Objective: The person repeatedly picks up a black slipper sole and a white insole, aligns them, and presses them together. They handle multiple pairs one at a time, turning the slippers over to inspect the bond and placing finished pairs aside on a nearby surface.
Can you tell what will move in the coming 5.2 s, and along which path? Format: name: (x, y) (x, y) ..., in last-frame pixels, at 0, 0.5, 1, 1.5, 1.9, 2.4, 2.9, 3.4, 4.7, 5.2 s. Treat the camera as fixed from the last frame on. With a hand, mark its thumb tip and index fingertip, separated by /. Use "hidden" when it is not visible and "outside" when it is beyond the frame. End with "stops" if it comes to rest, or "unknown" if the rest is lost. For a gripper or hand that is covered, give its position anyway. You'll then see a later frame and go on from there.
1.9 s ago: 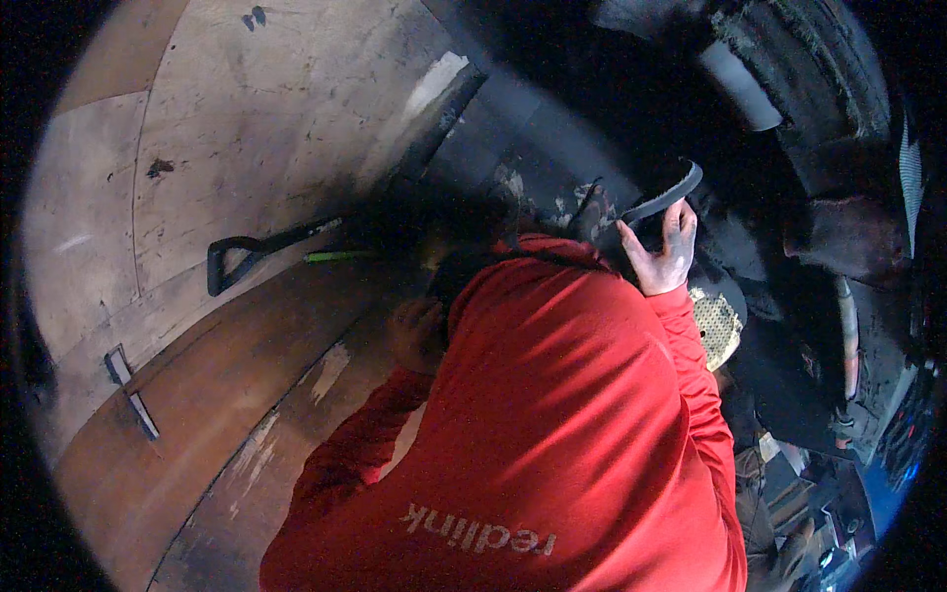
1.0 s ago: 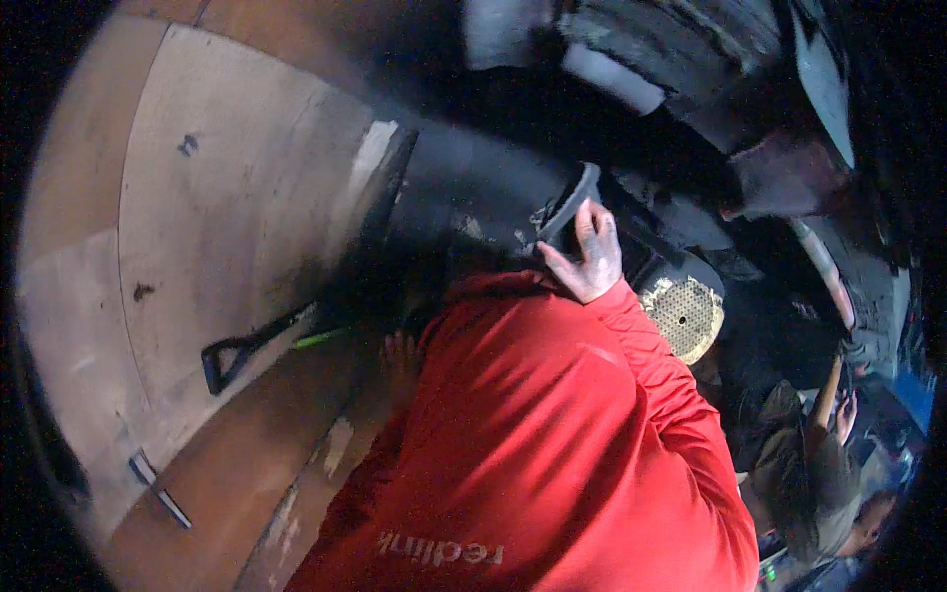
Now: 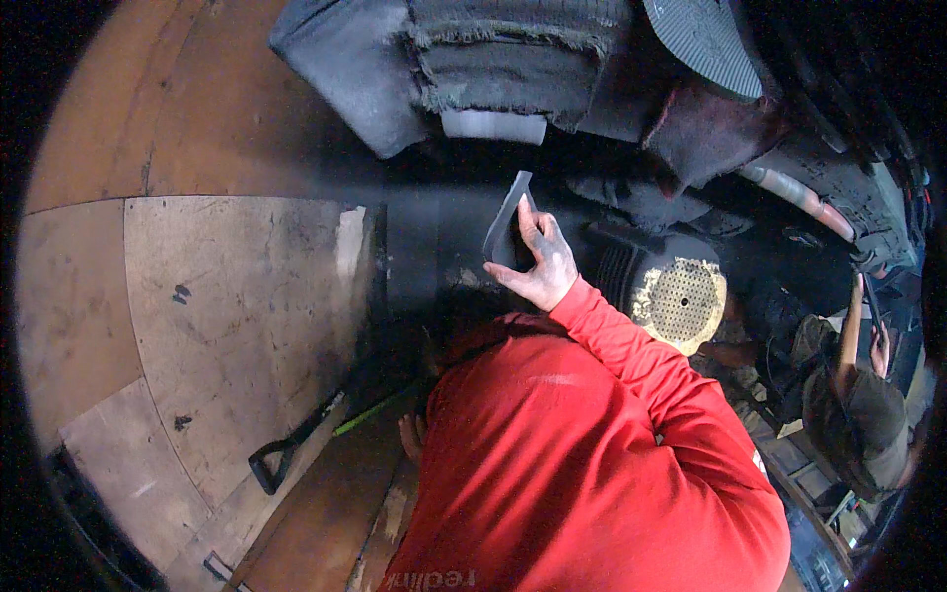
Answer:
black flip-flop: (505, 229) (496, 215) (469, 258) (485, 226) (485, 183) (480, 188) (490, 187) (502, 264) (509, 308) (519, 316)
left hand: (424, 412)/(406, 398) (418, 410)/(395, 397) (488, 260)/(472, 194) (484, 250)/(464, 214) (483, 205)/(461, 174) (495, 181)/(477, 170) (493, 202)/(474, 173) (398, 258)/(400, 228) (381, 340)/(377, 278) (337, 360)/(383, 294)
right hand: (494, 271)/(524, 193) (485, 255)/(520, 176) (478, 243)/(484, 194) (483, 272)/(472, 234) (466, 239)/(465, 204) (461, 266)/(484, 185) (499, 234)/(478, 208) (598, 235)/(596, 200) (641, 288)/(645, 251) (647, 295)/(660, 256)

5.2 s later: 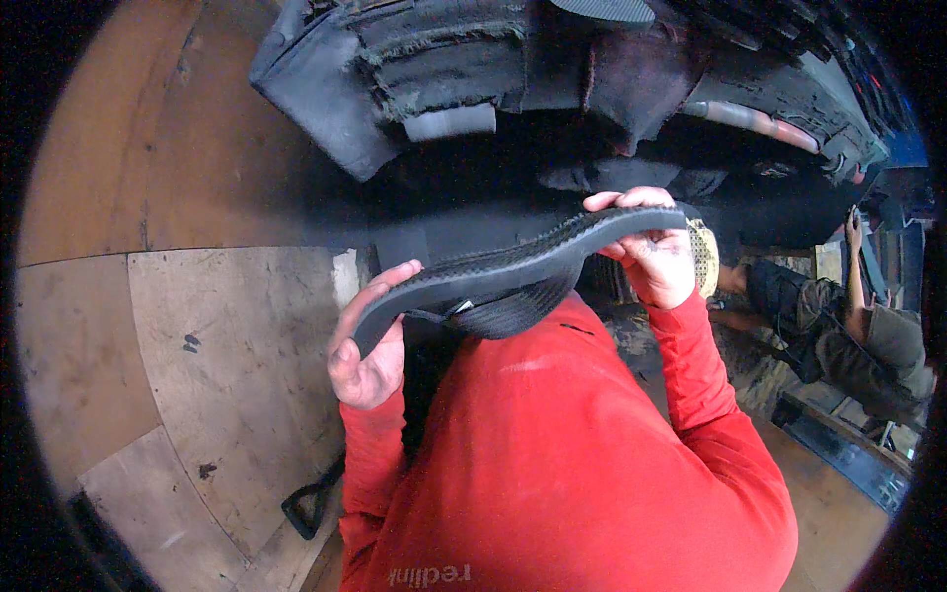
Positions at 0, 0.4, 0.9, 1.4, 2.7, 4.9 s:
black flip-flop: (506, 275) (468, 240) (455, 185) (463, 184) (443, 197) (424, 208)
left hand: (344, 353)/(378, 284) (447, 241)/(438, 225) (461, 182)/(433, 163) (473, 167)/(459, 165) (445, 197)/(422, 169) (391, 228)/(385, 213)
right hand: (624, 235)/(625, 196) (498, 293)/(500, 217) (451, 236)/(448, 188) (474, 240)/(469, 188) (469, 183)/(479, 176) (467, 174)/(496, 161)

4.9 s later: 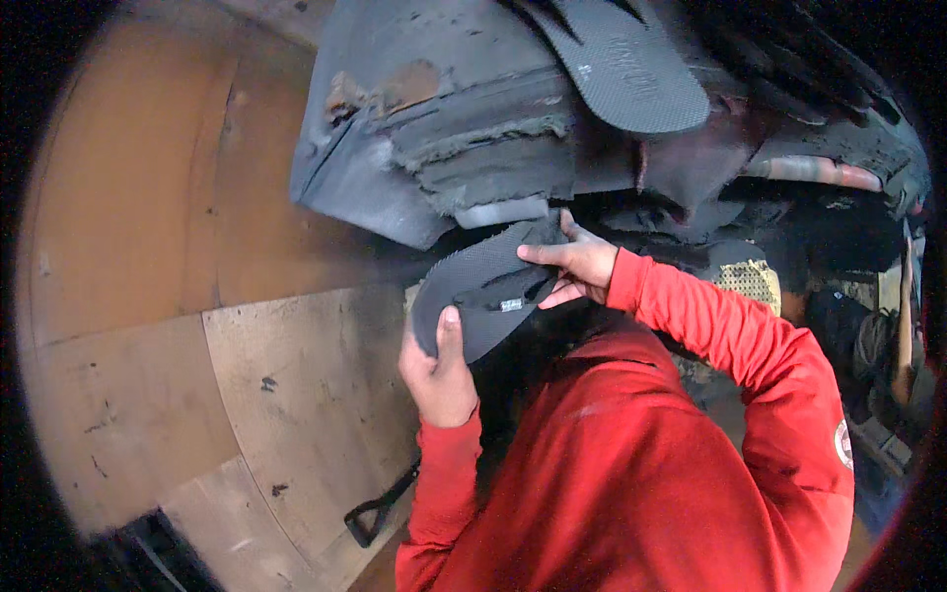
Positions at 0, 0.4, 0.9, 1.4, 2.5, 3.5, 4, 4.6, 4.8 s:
black flip-flop: (482, 287) (512, 261) (519, 307) (544, 312) (507, 357) (539, 257) (513, 259) (540, 252) (522, 259)
left hand: (448, 317)/(443, 298) (504, 305)/(480, 273) (532, 301)/(503, 258) (548, 241)/(544, 235) (504, 274)/(501, 256) (546, 276)/(516, 248) (519, 245)/(499, 241) (534, 269)/(515, 245) (525, 269)/(505, 248)
right hand: (522, 252)/(556, 221) (528, 239)/(530, 212) (530, 326)/(514, 256) (538, 278)/(526, 233) (509, 329)/(497, 268) (556, 276)/(533, 259) (528, 323)/(516, 280) (563, 278)/(533, 258) (545, 279)/(519, 263)

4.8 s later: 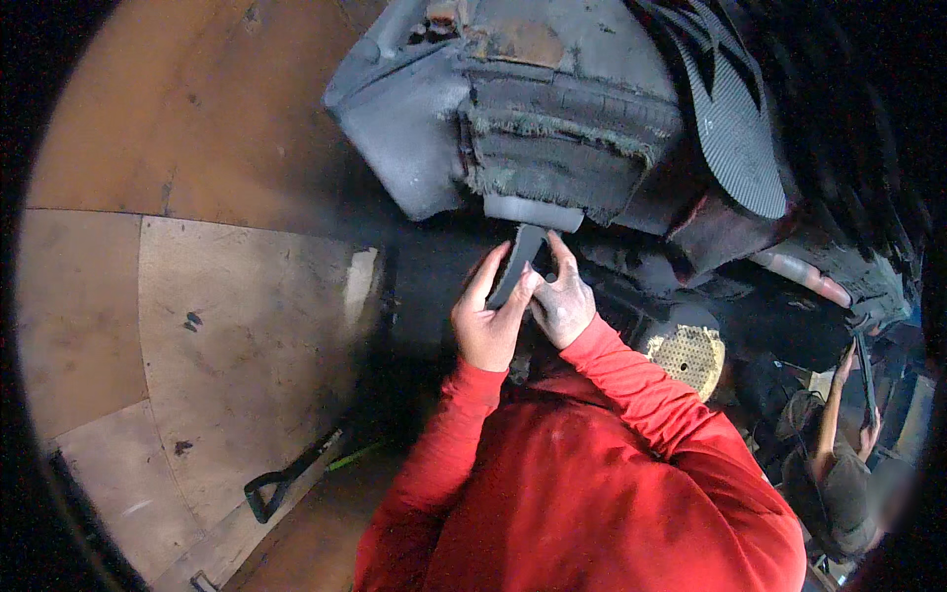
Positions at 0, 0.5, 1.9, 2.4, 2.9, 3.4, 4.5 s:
black flip-flop: (518, 263) (532, 305) (502, 266) (493, 340) (498, 325) (500, 334) (511, 312)
left hand: (526, 276)/(509, 247) (532, 240)/(506, 235) (502, 274)/(498, 242) (471, 404)/(453, 362) (462, 423)/(443, 392) (527, 304)/(494, 242) (525, 347)/(499, 273)
right hand: (528, 290)/(510, 266) (514, 313)/(515, 260) (527, 255)/(517, 250) (520, 297)/(530, 261) (512, 310)/(529, 249) (501, 295)/(509, 236) (509, 313)/(522, 236)

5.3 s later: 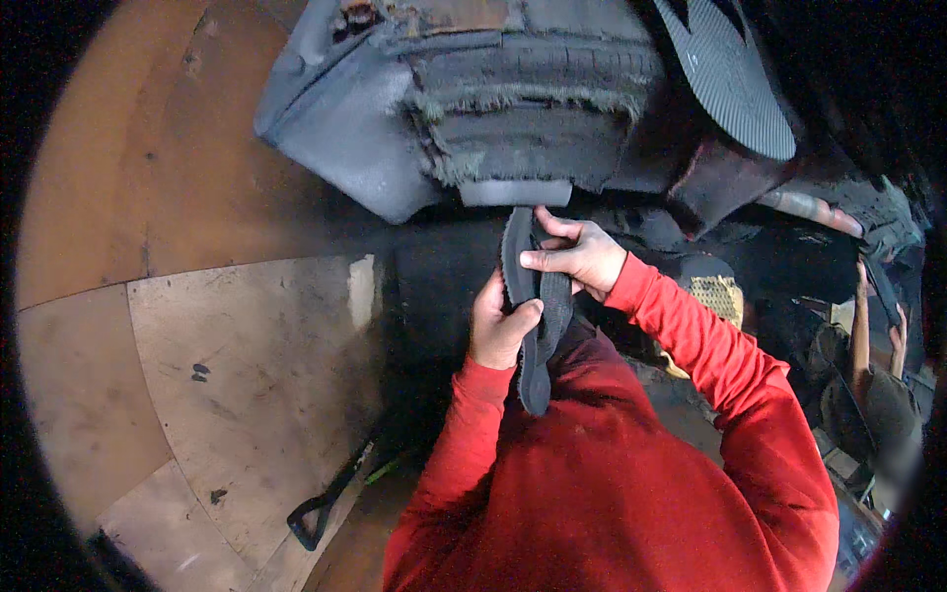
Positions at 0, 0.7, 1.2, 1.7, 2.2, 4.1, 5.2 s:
black flip-flop: (533, 300) (494, 241) (489, 254) (513, 250) (517, 251) (558, 280) (529, 287)
left hand: (535, 305)/(527, 257) (509, 253)/(472, 224) (510, 245)/(493, 231) (522, 254)/(502, 223) (518, 272)/(496, 232) (440, 298)/(456, 270) (529, 223)/(516, 219)
right hand: (526, 258)/(525, 220) (484, 297)/(485, 242) (497, 350)/(479, 273) (519, 317)/(513, 241) (519, 302)/(508, 256) (613, 279)/(583, 265) (557, 262)/(556, 254)

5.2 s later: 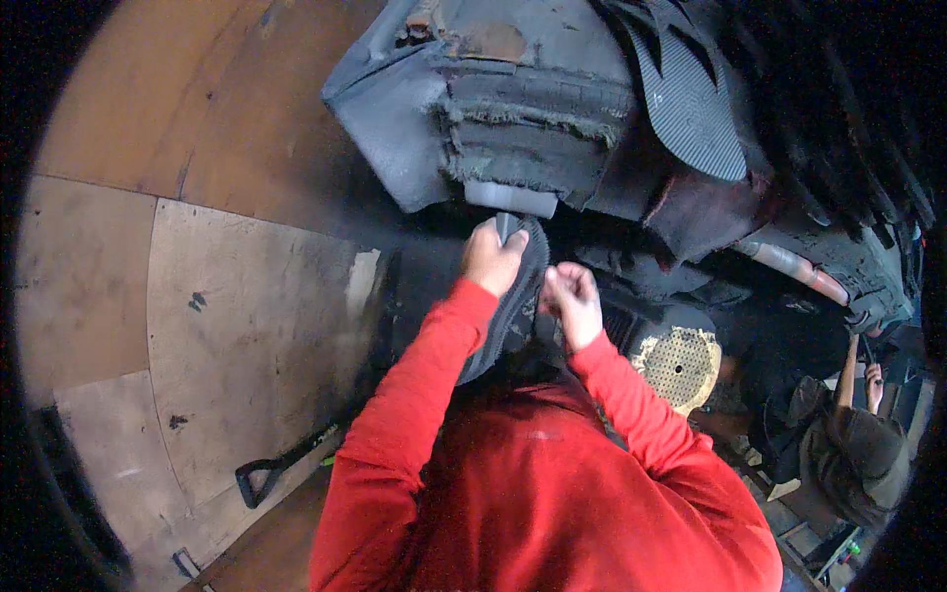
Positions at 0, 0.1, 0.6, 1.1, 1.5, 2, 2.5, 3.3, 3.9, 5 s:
black flip-flop: (513, 296) (520, 267) (481, 270) (498, 303) (526, 290) (547, 252) (291, 305) (556, 162) (521, 243) (513, 263)
black flip-flop: (684, 89) (684, 89) (684, 89) (684, 89) (684, 89) (684, 89) (684, 89) (672, 174) (693, 89) (693, 89)
left hand: (525, 238)/(514, 233) (521, 241)/(507, 236) (462, 319)/(429, 290) (463, 336)/(448, 311) (503, 254)/(499, 241) (505, 253)/(504, 239) (302, 327)/(283, 299) (535, 312)/(492, 238) (452, 357)/(446, 326) (503, 239)/(494, 223)
right hand: (543, 278)/(545, 273) (516, 324)/(501, 328) (561, 242)/(535, 232) (516, 271)/(504, 252) (526, 250)/(513, 240) (543, 294)/(535, 245) (617, 267)/(584, 235) (646, 314)/(638, 279) (732, 246)/(713, 205) (504, 304)/(515, 255)

